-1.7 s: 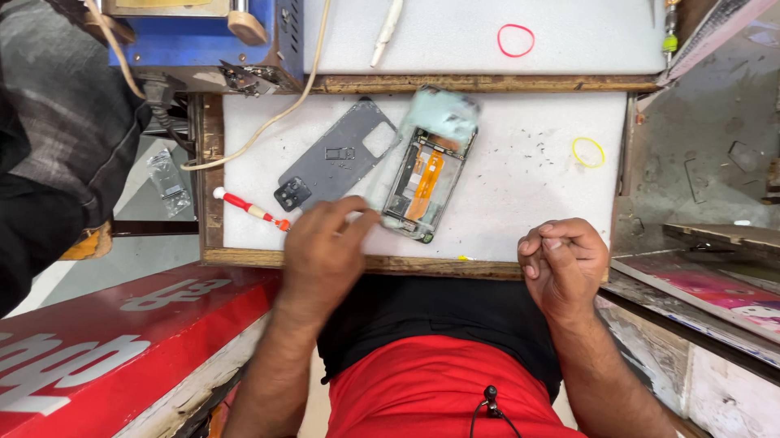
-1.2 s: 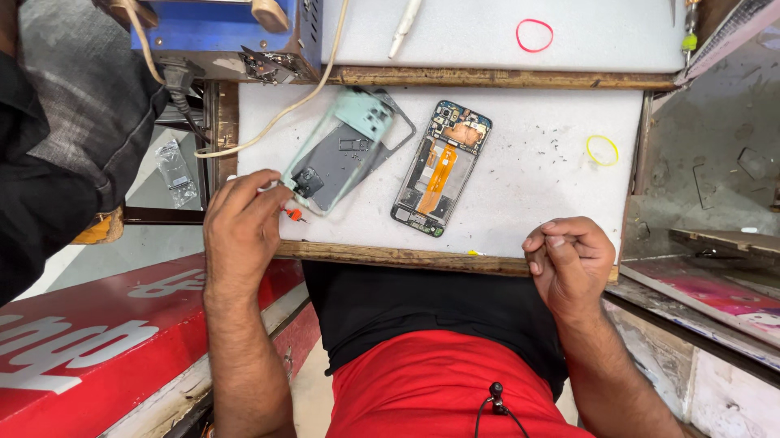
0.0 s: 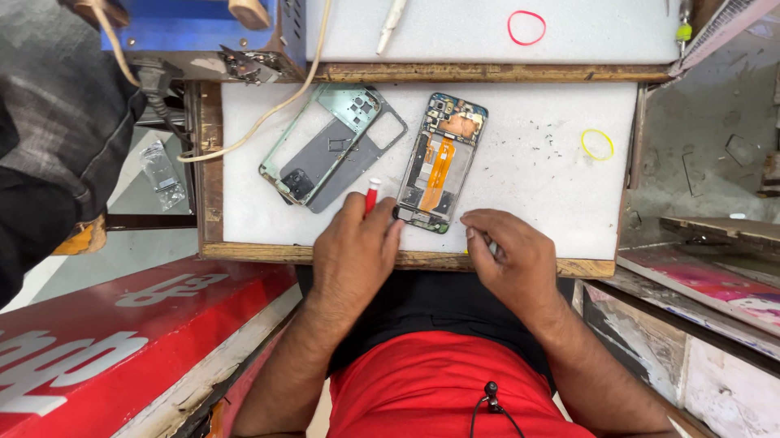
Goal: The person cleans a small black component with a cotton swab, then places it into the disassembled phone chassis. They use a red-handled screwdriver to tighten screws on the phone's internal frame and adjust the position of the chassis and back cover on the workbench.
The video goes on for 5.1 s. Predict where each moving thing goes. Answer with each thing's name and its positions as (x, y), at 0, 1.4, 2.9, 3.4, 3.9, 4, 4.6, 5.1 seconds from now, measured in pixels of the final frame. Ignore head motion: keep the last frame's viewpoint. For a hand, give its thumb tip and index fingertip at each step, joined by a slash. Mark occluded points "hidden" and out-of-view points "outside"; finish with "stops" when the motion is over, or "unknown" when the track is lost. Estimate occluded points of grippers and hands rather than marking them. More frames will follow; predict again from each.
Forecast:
red-handled screwdriver: (370, 202) (242, 199) (409, 205) (414, 210) (419, 210) (420, 211) (446, 220) (461, 214)
left hand: (402, 228)/(390, 200) (288, 196)/(217, 177) (420, 221)/(388, 202) (417, 222)/(387, 201) (419, 222)/(390, 205) (419, 223)/(390, 206) (441, 238)/(453, 227) (433, 234)/(452, 213)
right hand: (475, 230)/(469, 219) (441, 253)/(439, 224) (452, 256)/(437, 241) (452, 255)/(440, 241) (451, 256)/(440, 242) (451, 257)/(440, 241) (449, 254)/(444, 239) (484, 197)/(475, 170)

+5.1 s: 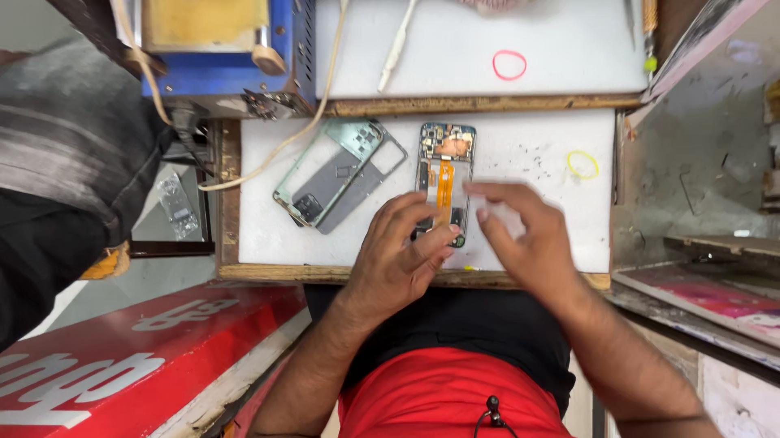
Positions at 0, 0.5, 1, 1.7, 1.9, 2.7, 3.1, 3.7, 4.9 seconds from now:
phone chassis with orange flex cable: (445, 183) (445, 183) (445, 183) (445, 183) (445, 183) (454, 194) (458, 194) (452, 189) (462, 189)
red-handled screwdriver: (452, 230) hidden hidden hidden (467, 240) hidden hidden hidden hidden
left hand: (433, 250)/(450, 229) (425, 245)/(447, 231) (423, 245)/(439, 230) (434, 250)/(450, 230) (437, 257)/(466, 238) (438, 254)/(458, 228) (442, 245)/(458, 222) (436, 248)/(458, 227) (452, 237)/(467, 218)
right hand: (482, 214)/(472, 188) outside outside (552, 141)/(528, 130) (564, 231)/(542, 225) (486, 262)/(476, 245) (489, 262)/(474, 244) (488, 262)/(471, 245) (494, 261)/(476, 241)

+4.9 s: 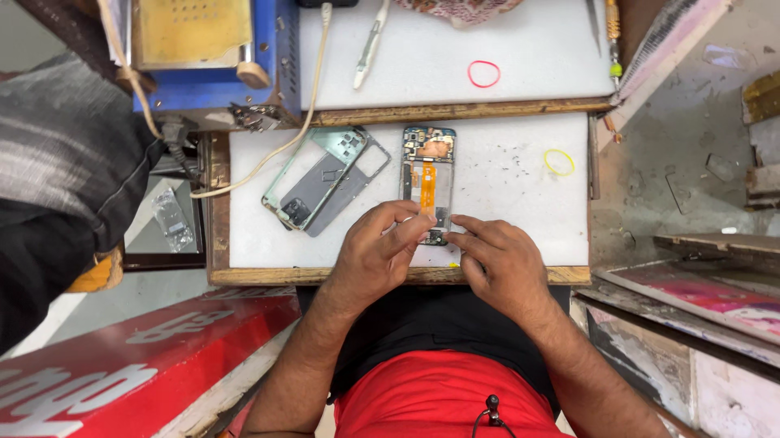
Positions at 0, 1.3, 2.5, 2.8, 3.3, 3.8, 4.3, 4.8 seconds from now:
mint green phone frame: (316, 176) (316, 176) (305, 189) (394, 181) (424, 193) (429, 186) (427, 184) (424, 189)
phone chassis with orange flex cable: (427, 185) (412, 192) (412, 192) (412, 192) (412, 192) (412, 192) (419, 189) (414, 192)
red-handled screwdriver: hidden (458, 200) (488, 181) stops
left hand: (423, 232)/(433, 212) (471, 230)/(475, 203) (261, 237)/(254, 228) (339, 234)/(348, 227) (407, 278)/(400, 247) (406, 256)/(403, 239) (412, 249)/(404, 216) (400, 246)/(392, 216)
right hand: (469, 255)/(450, 236) (512, 196)/(522, 147) (491, 211)/(483, 199) (456, 240)/(451, 207) (441, 252)/(442, 207) (450, 242)/(464, 189) (444, 244)/(448, 212) (452, 244)/(450, 225)

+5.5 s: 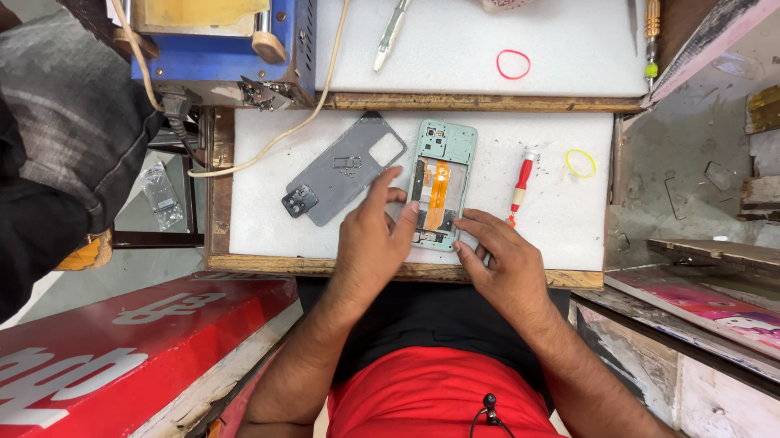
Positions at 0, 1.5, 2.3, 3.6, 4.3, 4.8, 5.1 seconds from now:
mint green phone frame: (439, 185) (432, 188) (446, 200) (424, 263) (433, 248) (439, 255) (455, 234)
phone chassis with orange flex cable: (438, 191) (433, 197) (444, 211) (425, 270) (432, 257) (438, 265) (454, 242)
left hand: (414, 210)/(400, 174) (411, 174)/(398, 175) (421, 191)/(420, 201) (442, 207)/(445, 215) (430, 217)/(424, 237) (430, 221)/(448, 242) (421, 240)/(407, 264)
right hand: (459, 246)/(459, 221) (452, 239)/(453, 216) (493, 214)/(503, 173) (478, 223)/(457, 239) (480, 225)/(455, 230) (470, 242)/(446, 250) (490, 225)/(458, 226)

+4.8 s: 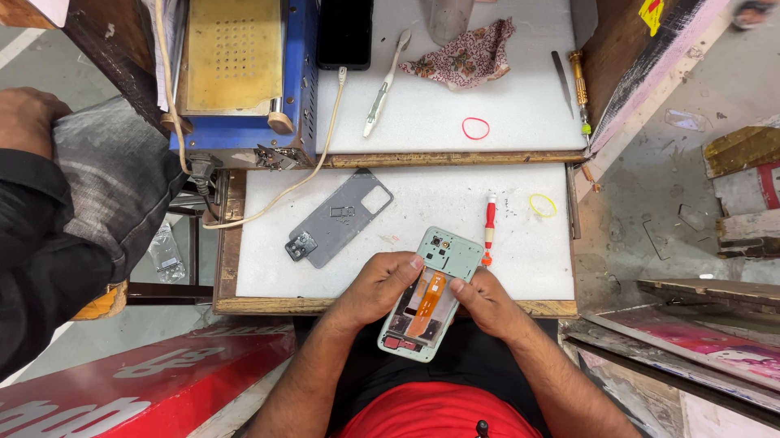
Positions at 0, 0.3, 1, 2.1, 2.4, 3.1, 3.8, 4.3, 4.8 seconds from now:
mint green phone frame: (429, 294) (442, 274) (463, 257) (424, 256) (422, 251) (428, 253) (437, 247) (438, 231) (461, 225)
phone chassis with orange flex cable: (427, 301) (439, 279) (459, 262) (424, 260) (422, 252) (428, 254) (439, 250) (438, 235) (459, 230)
left hand: (416, 260)/(435, 280) (409, 277)/(399, 302) (419, 294)/(419, 307) (392, 271)/(401, 302) (410, 289)/(409, 297) (439, 272)/(442, 251) (428, 249)/(436, 231) (415, 234)/(424, 210) (429, 230)/(436, 212)
right hand: (457, 282)/(438, 292) (474, 265)/(447, 268) (475, 264)/(448, 265) (452, 294)/(461, 272) (448, 276)/(438, 262) (454, 259)/(450, 247) (452, 243)/(452, 235) (455, 230)/(446, 218) (482, 229)/(486, 217)

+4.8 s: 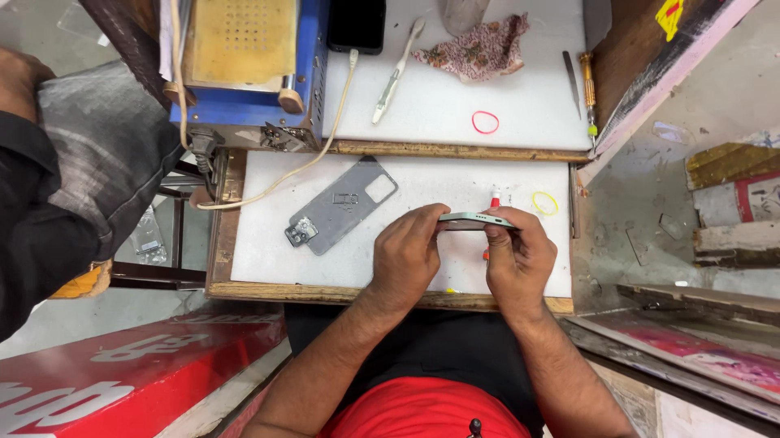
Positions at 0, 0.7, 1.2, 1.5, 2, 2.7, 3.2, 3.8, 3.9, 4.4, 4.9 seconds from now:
mint green phone frame: (470, 220) (444, 239) (444, 245) (442, 251) (424, 240) (426, 239) (423, 246) (433, 247) stops
phone chassis with orange flex cable: (468, 225) (444, 244) (445, 249) (442, 249) (429, 240) (430, 239) (428, 246) (437, 247) stops
red-handled screwdriver: (494, 207) (494, 207) (494, 207) (494, 207) (494, 207) (399, 284) (362, 241) (299, 233) (293, 232) (357, 210) (377, 197)
left hand: (434, 224)/(444, 206) (419, 241)/(425, 216) (425, 244)/(435, 226) (398, 249)/(407, 237) (385, 268)/(392, 251) (413, 290)/(416, 280) (372, 255)/(362, 256) (313, 240)/(292, 232) (313, 238)/(280, 228) (372, 216)/(339, 184) (383, 204)/(347, 169)
right hand: (489, 225)/(493, 214) (475, 238)/(473, 225) (476, 247)/(474, 238) (479, 257)/(481, 249) (482, 250)/(485, 234) (435, 298)/(436, 285) (493, 252)/(489, 244) (494, 250)/(492, 240) (492, 249)/(491, 239) (485, 253)/(483, 243) (489, 256)/(486, 245)

